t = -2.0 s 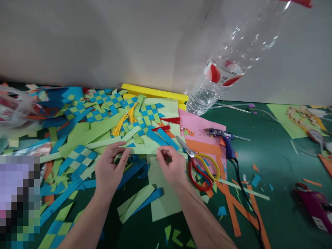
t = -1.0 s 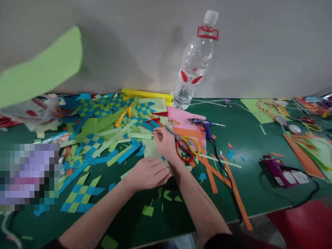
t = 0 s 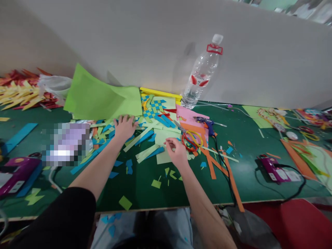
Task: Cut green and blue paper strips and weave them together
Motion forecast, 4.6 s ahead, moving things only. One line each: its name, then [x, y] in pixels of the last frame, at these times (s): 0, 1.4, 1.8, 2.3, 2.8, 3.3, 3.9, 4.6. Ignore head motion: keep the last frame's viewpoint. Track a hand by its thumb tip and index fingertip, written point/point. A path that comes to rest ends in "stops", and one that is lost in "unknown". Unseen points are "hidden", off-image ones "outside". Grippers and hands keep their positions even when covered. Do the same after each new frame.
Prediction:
light green folded paper strip: hidden [156, 123] [152, 129] [150, 127] [154, 124] stops
left hand: [137, 122]/[134, 117] [153, 125]/[152, 126] [149, 123]/[151, 126] [151, 125]/[150, 125] [150, 130]/[152, 121] [148, 124]/[146, 122] [147, 122]/[146, 121] [144, 122]/[143, 122]
right hand: [167, 143]/[165, 141] [164, 119]/[162, 122] [156, 128]/[150, 123] [155, 128]/[151, 125] [156, 126]/[155, 122] [160, 123]/[161, 123] [156, 126]/[157, 123] [160, 123]/[162, 122]

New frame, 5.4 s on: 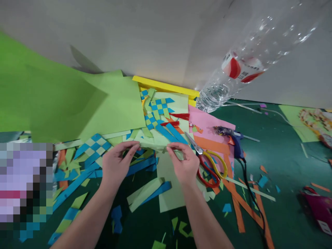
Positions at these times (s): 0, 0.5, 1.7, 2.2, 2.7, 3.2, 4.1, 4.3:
light green folded paper strip: [153, 146] [147, 145] [129, 178] [127, 181] [98, 182] [104, 170] [140, 202] [143, 205]
blue folded paper strip: [158, 192] [158, 192] [158, 192] [179, 189] [200, 164] [186, 175] [179, 217] [177, 221]
left hand: [138, 145]/[138, 144] [125, 140]/[124, 136] [106, 188]/[103, 182] [110, 190]/[106, 186] [76, 185]/[75, 183] [68, 179]/[65, 175] [122, 209]/[125, 198] [123, 210]/[128, 201]
right hand: [169, 148]/[169, 146] [172, 148]/[170, 143] [183, 171]/[191, 154] [170, 201]/[171, 202] [216, 189]/[222, 180] [208, 198]/[210, 185] [206, 239]/[201, 230] [202, 242]/[196, 240]

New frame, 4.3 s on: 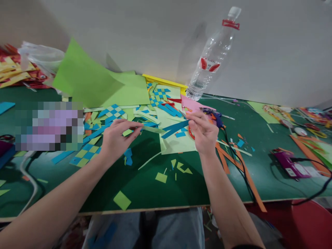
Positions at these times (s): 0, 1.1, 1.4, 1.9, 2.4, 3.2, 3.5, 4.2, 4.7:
light green folded paper strip: [153, 129] [152, 134] [154, 133] [152, 125] [149, 154] [141, 156] [139, 154] [139, 147] [142, 149]
blue folded paper strip: [176, 128] [168, 134] [164, 141] [166, 134] [164, 148] [164, 154] [165, 153] [159, 140] [161, 140]
left hand: [141, 128]/[143, 126] [145, 133]/[148, 133] [142, 132]/[145, 130] [139, 126]/[137, 125] [152, 139]/[158, 139] [157, 144]/[157, 144] [156, 143]/[155, 145] [150, 130]/[149, 136] [149, 132]/[149, 138]
right hand: [189, 121]/[186, 116] [177, 128]/[173, 124] [170, 132]/[164, 129] [163, 129]/[162, 134] [159, 141]/[159, 146] [155, 143]/[155, 152] [156, 143]/[156, 151] [164, 136]/[164, 140] [168, 133]/[169, 137]

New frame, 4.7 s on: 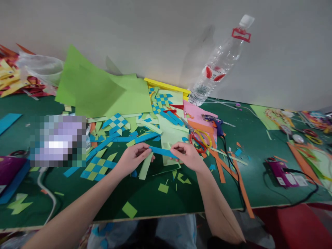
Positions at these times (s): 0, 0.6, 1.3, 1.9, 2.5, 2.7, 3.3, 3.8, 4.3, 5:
light green folded paper strip: [146, 165] [142, 155] [151, 147] [150, 130] [152, 136] [152, 136] [154, 137] [155, 138] [155, 138] [149, 132]
blue folded paper strip: [163, 152] [155, 140] [163, 134] [159, 116] [164, 123] [164, 123] [166, 126] [165, 128] [162, 127] [159, 116]
light green folded paper strip: hidden [173, 150] [187, 140] [184, 114] [184, 112] [184, 115] [179, 110] [166, 115] [162, 126] [154, 130]
left hand: [153, 149]/[152, 152] [145, 140]/[143, 144] [150, 137]/[150, 137] [148, 121]/[148, 122] [152, 122]/[151, 126] [152, 122]/[151, 127] [154, 124]/[152, 127] [158, 126]/[155, 130] [157, 126]/[154, 130] [146, 120]/[146, 124]
right hand: [170, 150]/[171, 153] [174, 159]/[178, 161] [195, 126]/[194, 134] [182, 106]/[179, 100] [184, 109]/[183, 112] [182, 111]/[181, 114] [177, 114]/[176, 115] [165, 118]/[166, 123] [164, 123]/[163, 128] [168, 110]/[167, 107]

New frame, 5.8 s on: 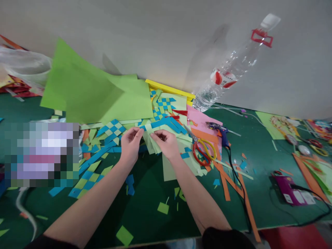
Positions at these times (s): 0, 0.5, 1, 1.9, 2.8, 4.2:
light green folded paper strip: [148, 142] [145, 139] [136, 135] [149, 144] [153, 147] [150, 145]
blue folded paper strip: [158, 124] [155, 122] [140, 117] [158, 126] [163, 132] [161, 129]
light green folded paper strip: [154, 139] [149, 136] [139, 133] [145, 142] stops
light green folded paper strip: hidden hidden [152, 135] [177, 125] [178, 137] [178, 137]
left hand: [144, 129]/[142, 133] [139, 127]/[137, 131] [129, 123]/[126, 128] [143, 127]/[140, 130] [151, 130]/[147, 134] [147, 129]/[145, 132]
right hand: [151, 135]/[152, 135] [150, 137]/[153, 137] [155, 138]/[158, 136] [173, 125]/[172, 126] [181, 125]/[179, 123] [179, 125]/[177, 124]

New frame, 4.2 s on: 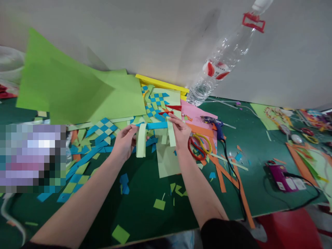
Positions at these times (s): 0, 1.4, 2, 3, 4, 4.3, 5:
light green folded paper strip: [143, 142] [141, 139] [141, 151] [141, 187] [142, 185] [142, 186] [143, 190]
blue folded paper strip: [154, 126] [148, 121] [160, 135] [159, 164] [157, 162] [158, 163] [158, 166]
light green folded paper strip: [140, 141] [137, 137] [149, 150] [151, 181] [151, 180] [151, 181] [150, 186]
light green folded paper strip: [171, 133] [152, 138] [156, 149] [166, 179] [164, 178] [162, 181] [157, 185]
left hand: [139, 126]/[137, 130] [133, 123]/[132, 126] [145, 134]/[141, 139] [145, 171]/[147, 161] [151, 172]/[151, 161] [151, 173]/[151, 161] [151, 173]/[151, 166]
right hand: [172, 120]/[169, 119] [156, 126]/[154, 129] [154, 141]/[156, 135] [170, 163]/[168, 156] [165, 168]/[160, 160] [163, 171]/[159, 162] [159, 175]/[153, 164]

